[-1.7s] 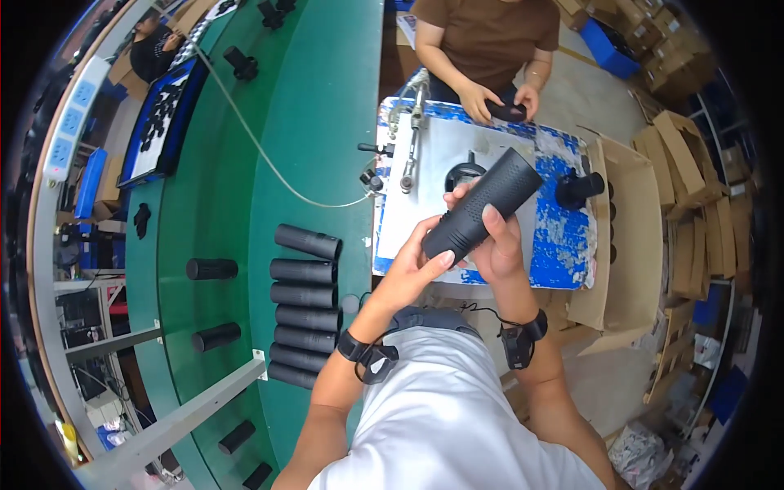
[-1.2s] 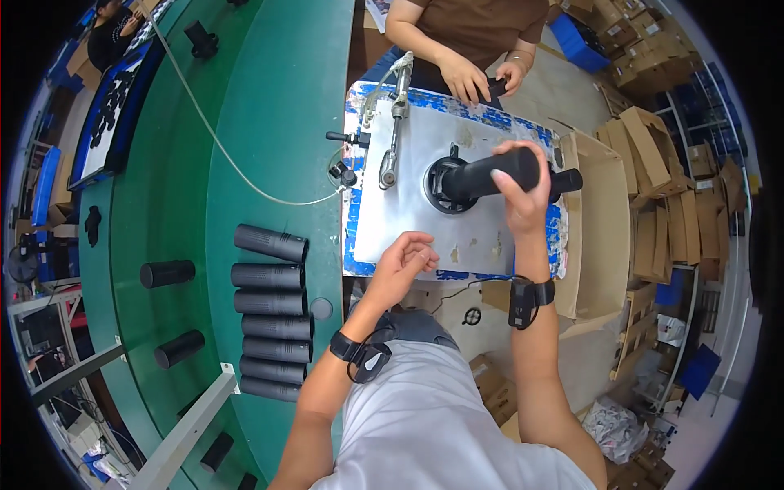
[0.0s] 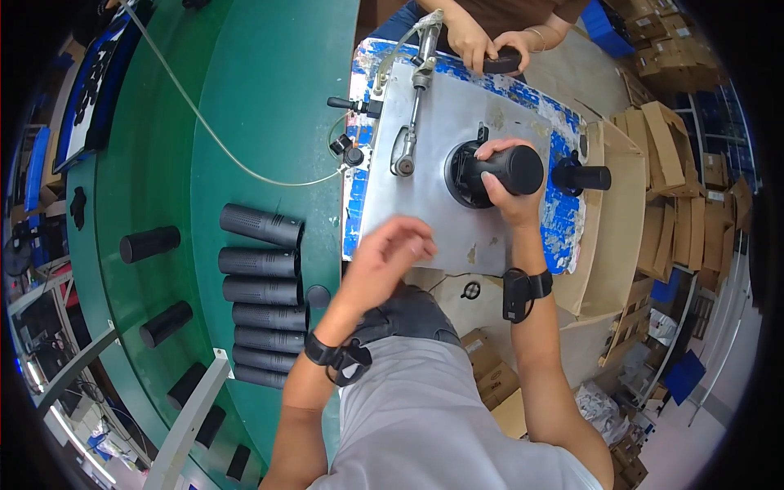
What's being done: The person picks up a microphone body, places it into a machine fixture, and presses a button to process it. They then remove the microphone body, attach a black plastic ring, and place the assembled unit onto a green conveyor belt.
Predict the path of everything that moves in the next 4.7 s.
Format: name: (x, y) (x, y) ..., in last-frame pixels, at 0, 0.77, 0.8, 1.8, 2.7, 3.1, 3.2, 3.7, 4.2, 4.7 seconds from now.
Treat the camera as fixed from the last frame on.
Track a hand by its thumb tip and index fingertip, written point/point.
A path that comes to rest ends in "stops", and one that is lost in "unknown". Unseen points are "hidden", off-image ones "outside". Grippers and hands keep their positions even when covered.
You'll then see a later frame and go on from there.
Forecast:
black perforated microphone body: (505, 171) (504, 173) (504, 172) (481, 309) (506, 356) (505, 344) (489, 342) (377, 277) (126, 181) (153, 111)
black plastic mounting ring: (472, 174) (472, 174) (472, 174) (447, 357) (474, 380) (466, 365) (445, 366) (334, 308) (149, 191) (165, 119)
left hand: (417, 242)/(427, 232) (347, 101)/(337, 109) (347, 102)/(336, 106) (413, 374)/(336, 406) (420, 397)/(355, 459) (413, 396)/(399, 433) (394, 388)/(374, 435) (346, 338)/(276, 311) (153, 166)/(130, 166) (167, 102)/(140, 112)
right hand: (482, 177)/(495, 148) (483, 176)/(496, 147) (484, 176)/(498, 147) (643, 197)/(528, 152) (670, 277)/(623, 208) (655, 298)/(608, 188) (650, 297)/(593, 180) (495, 292)/(423, 131) (260, 266)/(231, 190) (426, 265)/(422, 246)

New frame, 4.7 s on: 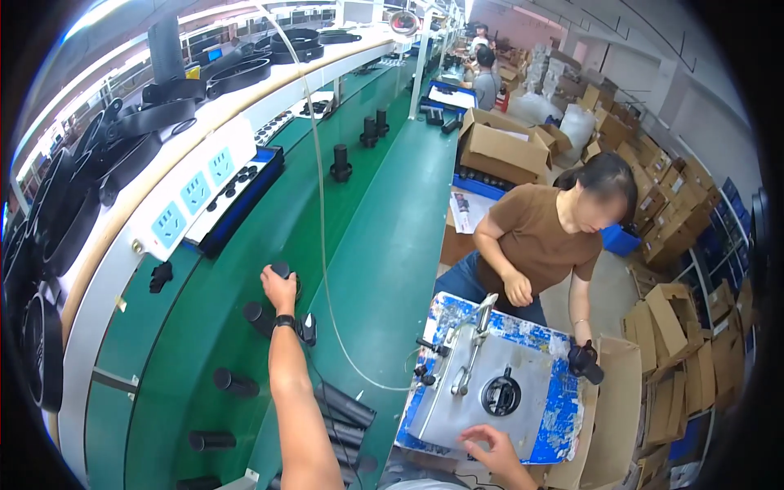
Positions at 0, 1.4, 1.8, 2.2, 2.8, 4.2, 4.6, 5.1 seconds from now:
black perforated microphone body: (282, 274) (299, 242) stops
black plastic mounting ring: (289, 288) (305, 250) stops
black perforated microphone body: (260, 318) (260, 318) (260, 318) (274, 332) (328, 374) hidden hidden hidden
black perforated microphone body: (236, 382) (236, 382) (236, 382) (236, 382) (260, 460) (311, 476) stops
left hand: (292, 274)/(269, 265) outside outside outside (241, 457)/(224, 446) (306, 469)/(304, 467) (486, 428)/(492, 413) (492, 415)/(482, 407)
right hand: (465, 447)/(463, 436) (448, 467)/(436, 456) (316, 419)/(304, 400) (257, 366)/(227, 345) (289, 416)/(262, 390) (431, 475)/(423, 467) (505, 391)/(517, 383) (511, 387)/(512, 379)

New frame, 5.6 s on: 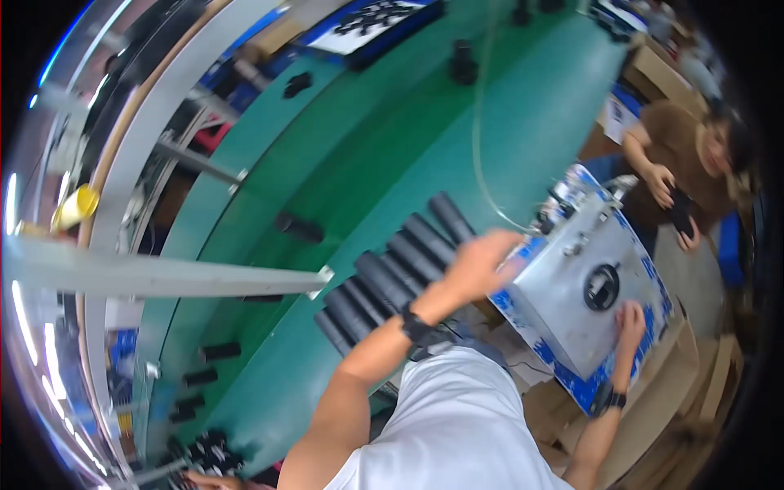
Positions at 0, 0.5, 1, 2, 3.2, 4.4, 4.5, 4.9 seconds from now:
black perforated microphone body: (299, 227) (313, 215) (585, 307) (614, 279) (616, 282) (668, 349) (664, 352) (651, 356)
black plastic mounting ring: (601, 287) (601, 287) (601, 287) (601, 287) (601, 287) (642, 343) (638, 345) (622, 349)
left hand: (511, 258)/(514, 236) (321, 216)/(303, 195) (565, 274)/(583, 237) (541, 309)/(544, 315) (553, 189)/(549, 181) (607, 388)/(625, 314) (606, 391)/(623, 323) (593, 323)/(584, 384)
right hand: (626, 305)/(623, 308) (633, 314)/(629, 313) (605, 286)/(563, 266) (598, 288)/(619, 263) (604, 281)/(619, 268) (716, 352)/(710, 318) (712, 355)/(706, 320) (704, 355)/(702, 302)

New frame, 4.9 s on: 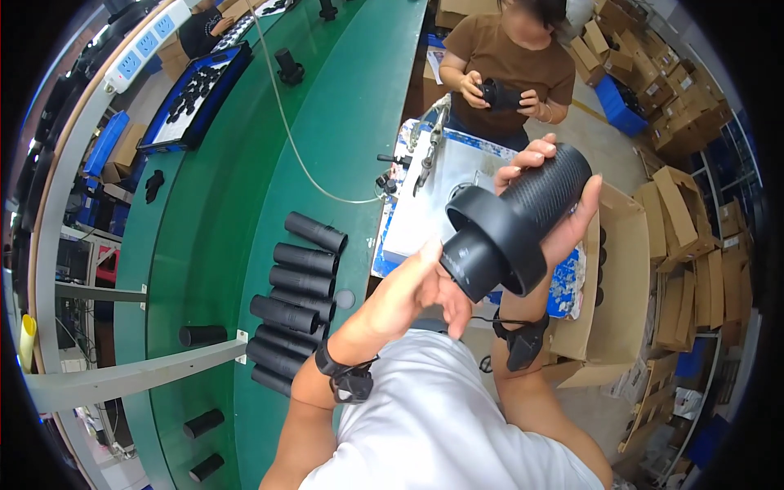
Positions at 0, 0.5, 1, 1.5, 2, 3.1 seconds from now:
black perforated microphone body: (516, 222) (483, 212) (484, 222) (484, 225) (487, 225) (430, 196)
black plastic mounting ring: (497, 240) (468, 222) (467, 235) (468, 239) (468, 235) (429, 215)
left hand: (425, 234)/(473, 295) (454, 278)/(419, 212) (443, 269)/(446, 269) (453, 285)/(448, 263) (442, 273)/(424, 216) (428, 273)/(392, 209)
right hand: (601, 183)/(555, 139) (562, 162)/(522, 144) (555, 163)/(519, 147) (555, 165)/(518, 150) (564, 175)/(527, 150) (528, 151)/(496, 131)

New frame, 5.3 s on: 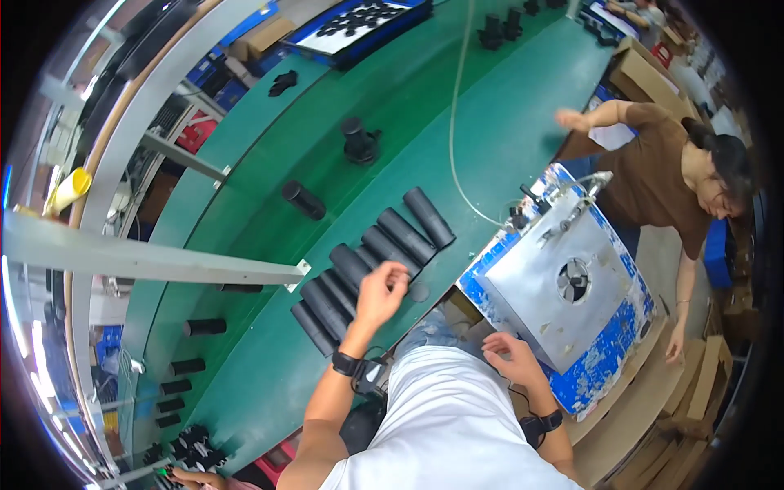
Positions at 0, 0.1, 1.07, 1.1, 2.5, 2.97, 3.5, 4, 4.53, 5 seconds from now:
left hand: (403, 276)/(402, 270) (432, 295)/(432, 288) (444, 295)/(444, 291) (438, 292)/(438, 288) (428, 279)/(428, 278) (458, 314)/(460, 311) (435, 344)/(436, 341) (427, 295)/(436, 295) (510, 296)/(511, 298) (529, 276)/(527, 275)
right hand: (488, 356)/(488, 342) (490, 360)/(492, 347) (544, 328)/(542, 338) (543, 327)/(542, 337) (539, 318)/(537, 331) (544, 327)/(543, 336) (535, 328)/(534, 332) (486, 414)/(480, 413) (471, 391)/(467, 391) (469, 381)/(468, 389)

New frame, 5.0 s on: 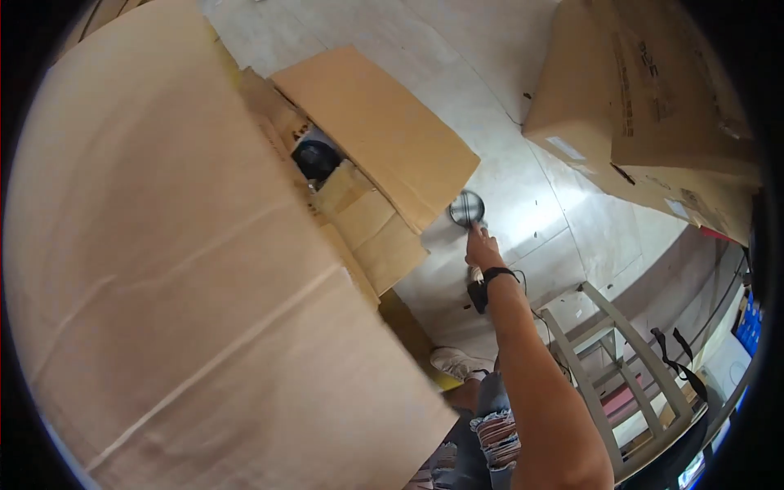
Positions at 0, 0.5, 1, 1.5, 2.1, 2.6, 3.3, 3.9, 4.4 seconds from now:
black plastic ring with cross spokes: (466, 208) (467, 331) outside (284, 482) hidden hidden hidden hidden hidden
left hand: (356, 448)/(356, 435) outside outside outside outside outside outside unknown
right hand: (470, 257)/(473, 233) (458, 349)/(465, 343) outside outside outside outside outside unknown

